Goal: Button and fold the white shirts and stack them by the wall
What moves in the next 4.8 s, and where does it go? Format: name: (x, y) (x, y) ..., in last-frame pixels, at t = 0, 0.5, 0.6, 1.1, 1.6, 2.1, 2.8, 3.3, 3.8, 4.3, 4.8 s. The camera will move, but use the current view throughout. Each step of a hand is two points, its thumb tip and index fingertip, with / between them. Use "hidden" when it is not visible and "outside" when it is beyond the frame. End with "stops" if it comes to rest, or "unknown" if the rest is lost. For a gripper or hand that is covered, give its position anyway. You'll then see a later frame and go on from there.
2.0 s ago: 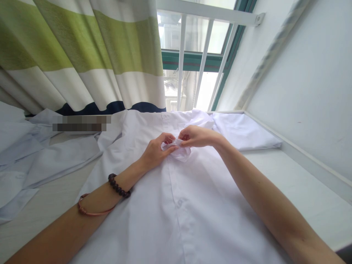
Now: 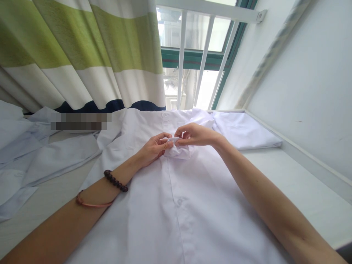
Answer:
left hand: (174, 143)/(172, 141) (174, 141)/(173, 142) (174, 142)/(173, 143) (174, 142)/(173, 143) (175, 144)/(175, 144) (171, 145)/(172, 147) (171, 144)/(175, 142) (171, 141)/(172, 142) (170, 141)/(171, 139) (159, 166)/(161, 169) (158, 167)/(160, 168)
right hand: (177, 144)/(176, 142) (176, 143)/(177, 145) (176, 143)/(177, 145) (176, 142)/(178, 144) (179, 140)/(179, 143) (174, 140)/(173, 142) (177, 139)/(176, 142) (176, 138)/(178, 141) (176, 143)/(178, 143) (179, 153)/(187, 156) (178, 163)/(186, 166)

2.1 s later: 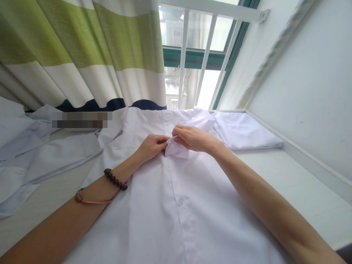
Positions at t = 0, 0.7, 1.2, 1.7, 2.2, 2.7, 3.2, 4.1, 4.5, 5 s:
left hand: (172, 144)/(174, 146) (172, 143)/(176, 141) (172, 141)/(173, 141) (171, 140)/(173, 138) (160, 165)/(162, 168) (160, 166)/(161, 167) (130, 151)/(120, 150) (140, 151)/(132, 151) (152, 155)/(151, 155) (134, 159)/(142, 149)
right hand: (175, 139)/(175, 141) (178, 138)/(177, 141) (177, 137)/(179, 140) (177, 142)/(179, 142) (180, 152)/(188, 155) (179, 162)/(187, 165) (189, 149)/(187, 146) (205, 154)/(201, 152) (202, 129)/(208, 127) (205, 131)/(208, 130)

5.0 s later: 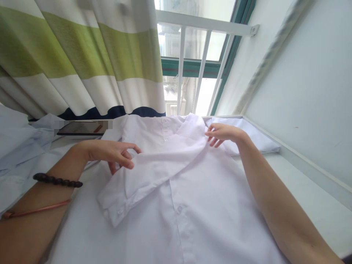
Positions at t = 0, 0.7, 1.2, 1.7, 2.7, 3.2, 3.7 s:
white button-up shirt: (176, 195) (177, 190) (173, 172) (173, 168) (171, 170) stops
left hand: (134, 167)/(142, 156) (180, 128)/(172, 127) (197, 111)/(193, 110) (181, 116)/(182, 112) unknown
right hand: (204, 137)/(206, 136) (201, 136)/(198, 128) (203, 139)/(199, 140) (208, 136)/(207, 133) (207, 121)/(206, 123) (209, 128)/(208, 124) (205, 127)/(202, 126)

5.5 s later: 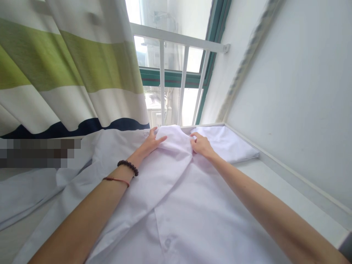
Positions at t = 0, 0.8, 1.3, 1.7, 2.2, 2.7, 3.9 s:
white button-up shirt: (165, 214) (164, 218) (165, 219) (166, 218) (158, 234) (154, 245) (164, 222)
right hand: (192, 140)/(190, 137) (191, 145)/(191, 145) (192, 142)/(193, 142) (193, 144)/(194, 142) (134, 235)/(133, 215) outside (165, 151)/(168, 143)

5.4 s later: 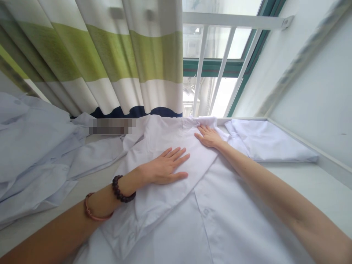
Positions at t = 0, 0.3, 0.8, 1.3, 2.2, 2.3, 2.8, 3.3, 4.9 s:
white button-up shirt: (198, 196) (198, 198) (198, 200) (197, 199) (196, 198) (196, 198) (194, 197) (195, 201) (196, 203)
left hand: (186, 179)/(190, 157) (160, 219)/(162, 199) (142, 245)/(146, 241) (134, 221)/(133, 232) (184, 187)/(185, 166) (185, 183)/(185, 166) (195, 157)/(194, 146) (192, 166)/(190, 150) unknown
right hand: (195, 133)/(198, 126) (195, 134)/(198, 127) (198, 135)/(200, 129) (198, 134)/(200, 129) (198, 133)/(204, 126) (197, 133)/(203, 127) (203, 125)/(209, 118) (201, 127)/(202, 116) (196, 134)/(200, 128)

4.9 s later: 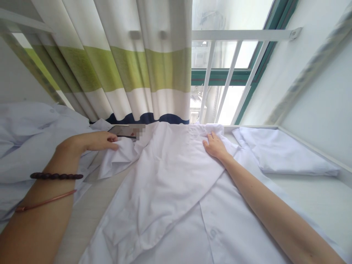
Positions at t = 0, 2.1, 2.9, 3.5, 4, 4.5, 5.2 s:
right hand: (204, 141)/(208, 134) (205, 166)/(205, 156) (200, 155)/(193, 147) (198, 152)/(207, 155) (196, 147)/(197, 153) (193, 148)/(205, 153) (194, 147)/(200, 151)

